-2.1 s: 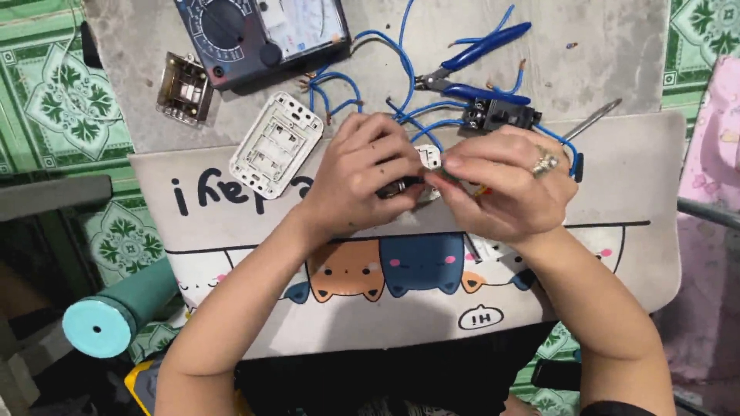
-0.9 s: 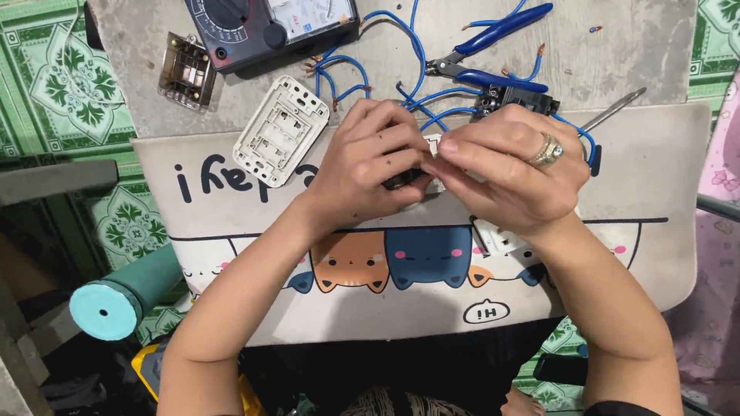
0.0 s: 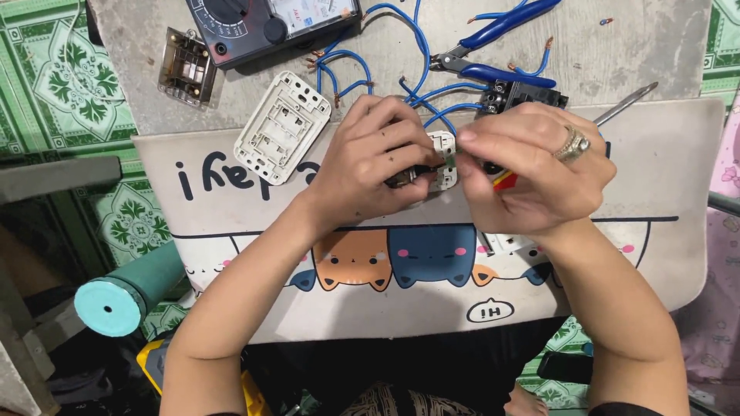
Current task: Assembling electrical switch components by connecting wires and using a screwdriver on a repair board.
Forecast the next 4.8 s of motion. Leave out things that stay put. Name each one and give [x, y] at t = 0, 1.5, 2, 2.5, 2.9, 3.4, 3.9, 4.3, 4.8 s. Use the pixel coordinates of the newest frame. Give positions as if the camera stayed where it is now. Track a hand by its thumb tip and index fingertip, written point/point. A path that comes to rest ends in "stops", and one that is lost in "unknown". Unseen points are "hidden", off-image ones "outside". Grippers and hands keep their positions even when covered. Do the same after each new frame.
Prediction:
white switch plate with dark modules: [423, 163] [422, 163] [421, 162] [423, 163] [422, 163] [422, 162] [423, 164] [429, 187] [452, 180]
left hand: [429, 158]/[433, 160] [438, 158]/[436, 158] [433, 158]/[435, 161] [441, 162]/[436, 162] [436, 156]/[428, 161] [436, 155]/[431, 160] [445, 164]/[438, 159] [437, 175]/[434, 158] [453, 177]/[449, 180]
right hand: [470, 148]/[463, 138] [444, 162]/[446, 145] [435, 172]/[444, 188] [475, 177]/[437, 185] [469, 164]/[446, 178] [456, 182]/[442, 183] [442, 180]/[445, 179] [467, 176]/[435, 171] [584, 52]/[609, 1]

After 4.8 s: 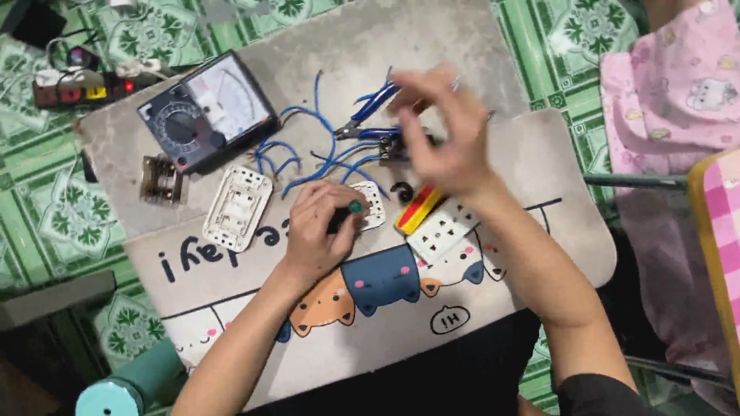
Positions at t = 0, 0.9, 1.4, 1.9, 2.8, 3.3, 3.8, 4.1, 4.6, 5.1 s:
green-handled screwdriver: [355, 208] [362, 177] [342, 180] [329, 178] [313, 195] [319, 189] [312, 192] [312, 197] [315, 197] [318, 196]
blue-handled cutting pliers: [372, 118] [388, 120] [425, 109] [382, 187] [406, 217] [389, 233] [391, 236] [384, 235] [392, 236] [395, 231]
white switch plate with dark modules: [360, 208] [342, 212] [330, 215] [323, 214] [307, 227] [312, 221] [304, 224] [305, 228] [311, 228] [313, 226]
left hand: [358, 205]/[359, 208] [334, 187]/[339, 179] [287, 195]/[312, 185] [273, 190]/[312, 198] [269, 191]/[306, 208] [278, 190]/[313, 207] [271, 191]/[308, 200] [271, 191]/[306, 202] [279, 193]/[309, 203] [286, 191]/[312, 202]
right hand: [404, 107]/[392, 80] [401, 147]/[395, 116] [463, 136]/[451, 33] [393, 221]/[382, 149] [406, 242]/[440, 190] [371, 250]/[420, 212] [377, 241]/[378, 219] [370, 244]/[365, 225] [386, 246]/[375, 223] [389, 239]/[382, 215]

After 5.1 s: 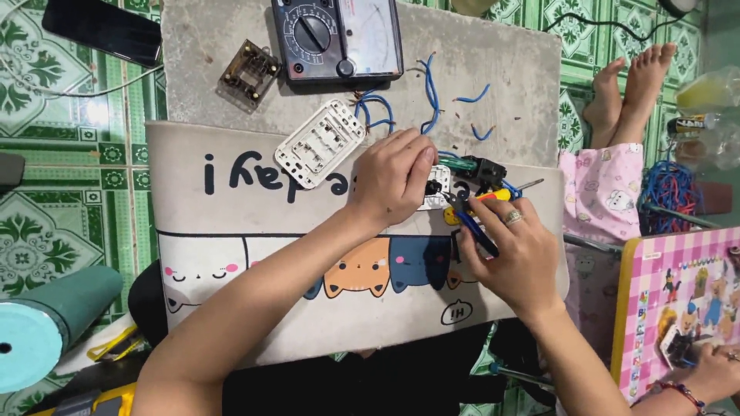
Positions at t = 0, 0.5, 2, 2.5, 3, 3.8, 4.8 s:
blue-handled cutting pliers: [471, 220] [470, 213] [456, 204] [459, 200] [457, 204] [454, 193] [462, 200]
white switch plate with dark modules: [430, 188] [433, 188] [435, 189] [436, 189] [438, 188] [440, 178] [442, 176]
left hand: [430, 147]/[431, 167] [440, 151]/[436, 159] [444, 156]/[440, 161] [446, 158]/[439, 160] [446, 159]/[438, 155] [443, 158]/[426, 171] [441, 153]/[426, 164]
right hand: [467, 224]/[469, 201] [466, 221]/[471, 199] [458, 216]/[461, 196] [463, 214]/[460, 194] [459, 221]/[459, 196] [455, 206]/[456, 189] [492, 219]/[490, 196]

